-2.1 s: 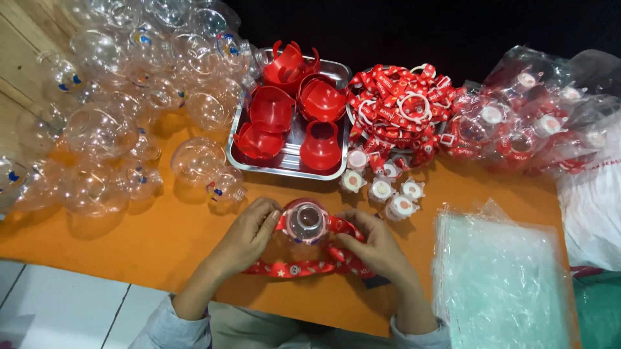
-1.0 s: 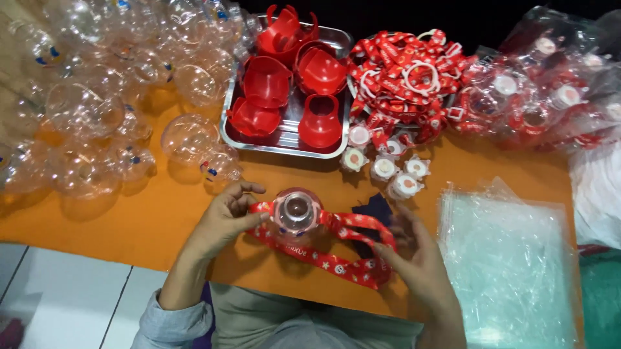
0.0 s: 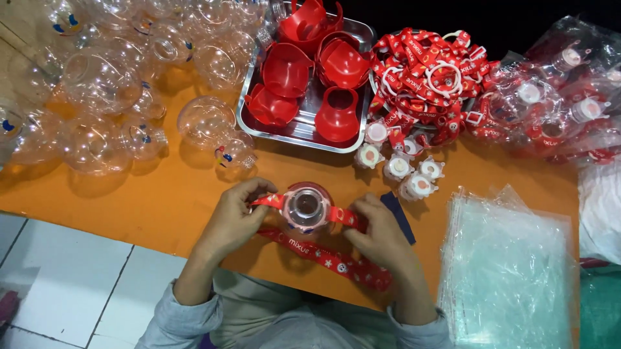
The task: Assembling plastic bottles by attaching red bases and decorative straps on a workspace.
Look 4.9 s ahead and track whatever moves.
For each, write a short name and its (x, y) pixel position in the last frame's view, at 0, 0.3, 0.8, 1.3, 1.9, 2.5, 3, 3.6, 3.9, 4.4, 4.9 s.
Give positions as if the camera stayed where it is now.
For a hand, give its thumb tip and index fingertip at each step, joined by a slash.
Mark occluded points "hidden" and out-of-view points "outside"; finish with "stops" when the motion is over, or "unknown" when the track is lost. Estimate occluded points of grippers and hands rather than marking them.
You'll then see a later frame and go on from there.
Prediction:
clear plastic bottle with red base: (307, 207) (307, 201) (298, 216) (288, 206) (288, 220) (293, 223) (293, 224) (295, 228) (294, 226) (292, 221) (330, 226)
red printed lanyard strap: (325, 257) (320, 252) (322, 246) (317, 255) (314, 256) (308, 258) (300, 259) (302, 261) (299, 263) stops
left hand: (267, 204)/(277, 189) (256, 208)/(255, 192) (238, 227)/(242, 196) (246, 210)/(246, 198) (207, 200)/(215, 183) (236, 217)/(235, 220) (266, 220)/(272, 205) (269, 220)/(258, 229) (269, 208)/(276, 209) (263, 204)/(269, 203) (302, 216)/(296, 219)
right hand: (348, 231)/(346, 219) (379, 216)/(387, 208) (417, 219)/(440, 199) (389, 246)/(386, 216) (405, 253)/(396, 224) (379, 247)/(378, 231) (320, 238)/(321, 220) (325, 228)/(332, 239) (331, 225)/(326, 216) (331, 227)/(333, 238) (308, 249)/(332, 202)

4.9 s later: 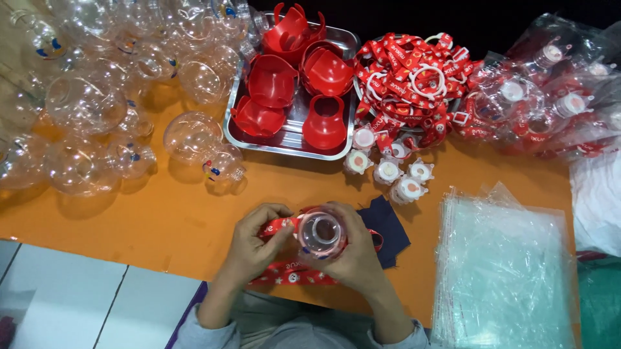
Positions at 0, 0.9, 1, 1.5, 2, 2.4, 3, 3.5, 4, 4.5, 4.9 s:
clear plastic bottle with red base: (319, 234) (324, 226) (324, 229) (334, 220) (333, 221) (332, 220) (330, 218) (326, 218) (324, 219) (323, 222) (327, 224)
red printed lanyard strap: (293, 276) (238, 236) stops
white crown-shaped bottle cap: (387, 172) (387, 172) (387, 172) (387, 172) (387, 170) (389, 172) (337, 210) (338, 213) (334, 215) stops
left hand: (290, 225)/(285, 229) (324, 267)/(296, 200) (339, 256)/(314, 193) (347, 242)/(327, 193) (346, 245)/(326, 194) (344, 243)/(325, 194) (345, 243)/(327, 193) (343, 241)/(324, 193) (341, 240)/(323, 195) (343, 241)/(321, 197) (344, 243)/(327, 199)
right hand: (298, 258)/(320, 209) (303, 250)/(329, 201) (311, 268)/(342, 197) (391, 189)/(408, 170) (377, 174)/(393, 178) (374, 176)/(396, 175) (340, 228)/(333, 186) (332, 228)/(337, 200) (330, 232)/(325, 204) (326, 233)/(319, 202) (326, 234)/(328, 205)

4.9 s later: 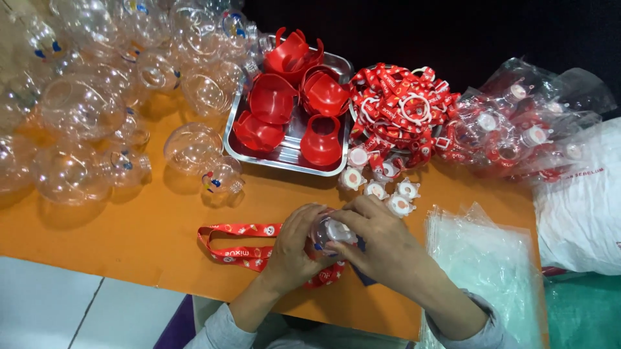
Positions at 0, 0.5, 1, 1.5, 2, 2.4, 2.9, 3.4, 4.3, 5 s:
clear plastic bottle with red base: (329, 236) (331, 235) (327, 230) (323, 230) (320, 230) (322, 229) (323, 231) (323, 229) stops
red printed lanyard strap: (242, 250) (242, 250) (297, 270) (295, 265) (301, 264) (298, 264) (301, 266) (284, 271) (348, 294) (330, 184)
white crown-shaped bottle cap: (339, 230) (340, 225) (338, 223) (331, 219) (325, 221) (329, 219) (332, 224) (330, 218) stops
left hand: (345, 254)/(329, 211) (331, 266)/(314, 201) (290, 239)/(292, 226) (277, 238)/(280, 217) (258, 246)/(268, 220) (224, 238)/(236, 213) (226, 239)/(229, 219) (248, 247)/(250, 233) (347, 315)/(351, 290) (275, 183)/(278, 175)
right hand: (329, 245)/(330, 218) (342, 273)/(364, 213) (365, 247)/(358, 226) (356, 249)/(352, 238) (373, 243)/(383, 215) (388, 219)/(379, 215) (388, 239)/(392, 222) (323, 271)/(341, 257) (346, 315)/(353, 294) (382, 201)/(381, 189)

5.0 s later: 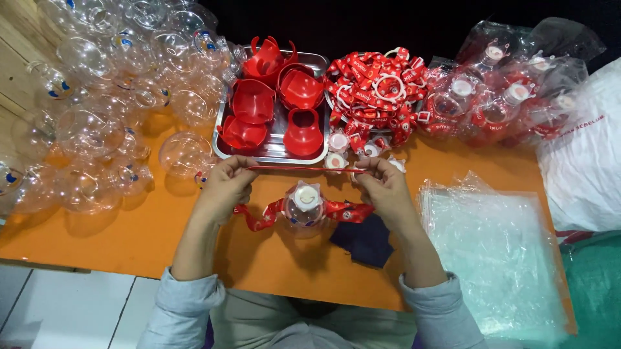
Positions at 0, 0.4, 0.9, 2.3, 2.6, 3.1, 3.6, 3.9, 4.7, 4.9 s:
red printed lanyard strap: (306, 169) (305, 188) (272, 206) (302, 242) (303, 244) (305, 238) (304, 241) (302, 237) (309, 229) (310, 228)
white crown-shaped bottle cap: (307, 198) (307, 198) (307, 198) (309, 203) (312, 201) (312, 199) (317, 204) (312, 203) (314, 192) (313, 193)
left hand: (255, 174)/(258, 167) (251, 216)/(246, 198) (263, 234)/(263, 228) (302, 246)/(305, 247) (296, 252)/(304, 243) (291, 246)/(296, 235) (292, 244)/(306, 243) (283, 235)/(287, 229) (299, 232)/(294, 217) (299, 229)/(298, 219)
right hand: (356, 178)/(355, 167) (370, 202)/(371, 192) (356, 229)/(360, 218) (297, 262)/(298, 245) (298, 259)/(300, 243) (308, 253)/(314, 253) (301, 249)/(299, 243) (304, 253)/(302, 246) (317, 247)/(314, 235) (318, 248)/(316, 237)

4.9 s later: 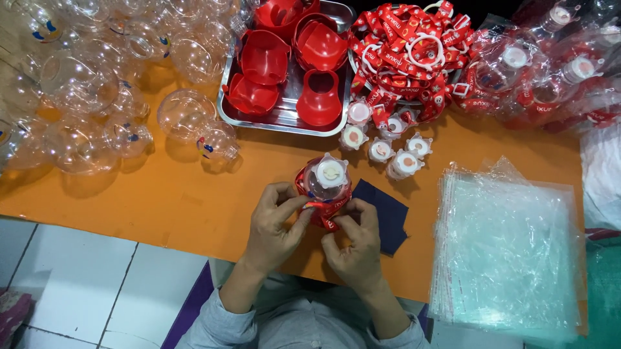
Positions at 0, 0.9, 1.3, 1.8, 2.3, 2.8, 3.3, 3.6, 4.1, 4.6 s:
clear plastic bottle with red base: (324, 186) (326, 180) (326, 179) (323, 177) (327, 173) (326, 177) (327, 175) (321, 176) (320, 185) (324, 191)
red printed lanyard strap: (323, 208) (311, 204) (312, 200) (315, 206) (305, 208) (307, 197) (308, 186) (307, 190) (309, 201) (306, 197)
white crown-shaped bottle cap: (331, 173) (334, 169) (331, 169) (323, 166) (334, 161) (334, 164) (334, 161) (330, 163) (326, 174) (330, 178)
left hand: (311, 210)/(310, 198) (315, 207)/(309, 195) (315, 198)/(315, 198) (308, 203)/(312, 196) (314, 213)/(310, 194) (296, 194)/(299, 190) (292, 185)/(296, 172) (330, 206)/(295, 162) (337, 216)/(293, 152) (337, 225)/(294, 153)
right hand: (329, 230)/(328, 218) (332, 220)/(322, 215) (313, 215)/(316, 217) (323, 219)/(322, 212) (325, 223)/(314, 208) (327, 201)/(357, 163) (322, 200)/(353, 172) (333, 202)/(356, 170) (348, 195)/(360, 167) (362, 205)/(367, 177)

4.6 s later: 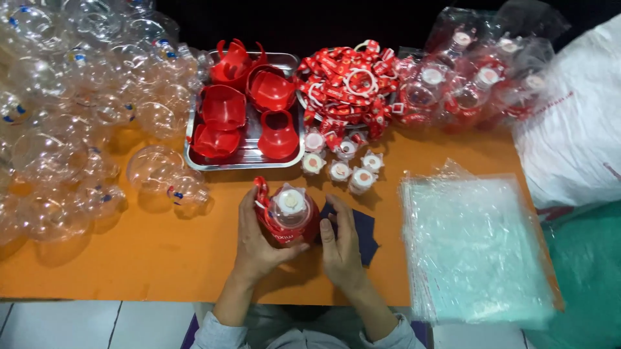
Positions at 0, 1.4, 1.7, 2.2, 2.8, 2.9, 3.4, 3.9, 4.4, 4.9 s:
clear plastic bottle with red base: (290, 216) (289, 214) (289, 214) (289, 214) (289, 214) (275, 227) (293, 211) (318, 221) (348, 245) (326, 289)
red printed lanyard strap: (276, 225) (259, 215) (259, 215) (259, 215) (259, 215) (251, 209) (276, 208) (307, 210) (350, 230) (326, 271)
clear plastic bag: (475, 247) (475, 247) (463, 176) (365, 217) (31, 244) outside (174, 240) (242, 230) (252, 215) (270, 216)
left hand: (308, 246)/(257, 186) (262, 256)/(258, 241) (257, 264)/(249, 255) (239, 311)/(293, 226) (8, 292)/outside (31, 291)/(14, 291) (157, 273)/(160, 268) (238, 244)/(246, 223) (269, 235)/(277, 218) (284, 259)/(295, 234)
right hand: (324, 222)/(327, 196) (439, 230)/(443, 215) (454, 236)/(464, 207) (356, 283)/(355, 259) (272, 250)/(275, 203) (260, 251)/(237, 220) (282, 230)/(285, 205) (314, 242)/(287, 173) (344, 274)/(351, 188) (341, 308)/(320, 243)

